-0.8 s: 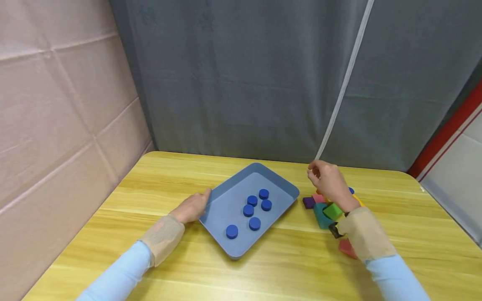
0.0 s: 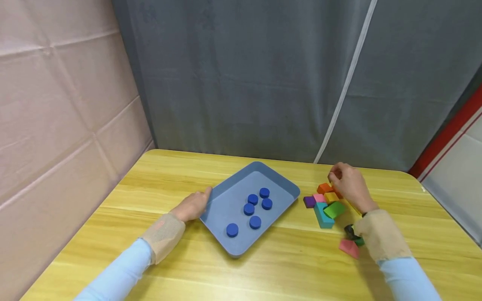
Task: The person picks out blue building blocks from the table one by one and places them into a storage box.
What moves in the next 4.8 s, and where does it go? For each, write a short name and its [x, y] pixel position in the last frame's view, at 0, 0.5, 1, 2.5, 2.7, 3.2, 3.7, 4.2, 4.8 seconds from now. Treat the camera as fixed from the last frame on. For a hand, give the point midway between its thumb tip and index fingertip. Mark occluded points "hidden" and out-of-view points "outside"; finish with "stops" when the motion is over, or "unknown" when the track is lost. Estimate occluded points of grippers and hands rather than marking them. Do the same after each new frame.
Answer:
blue round block: [350, 190] [350, 190] [350, 190] [347, 197] [347, 198] [347, 198] [349, 195] [341, 185] [323, 180]
long yellow rectangular block: [358, 204] [358, 204] [358, 204] [361, 213] stops
right hand: [333, 175] [346, 179] [350, 190] [349, 198] [349, 199] [350, 201] [349, 199] [341, 187] [323, 181]

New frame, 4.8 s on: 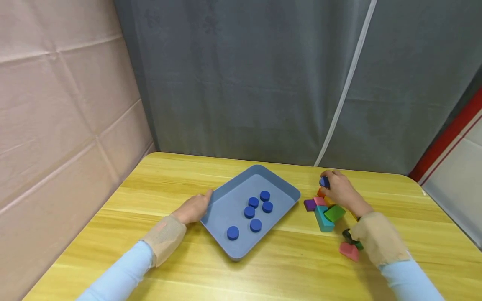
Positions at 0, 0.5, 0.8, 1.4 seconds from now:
blue round block: [324, 182] [308, 180] [298, 180] [287, 181]
right hand: [323, 183] [307, 182] [297, 182] [286, 183]

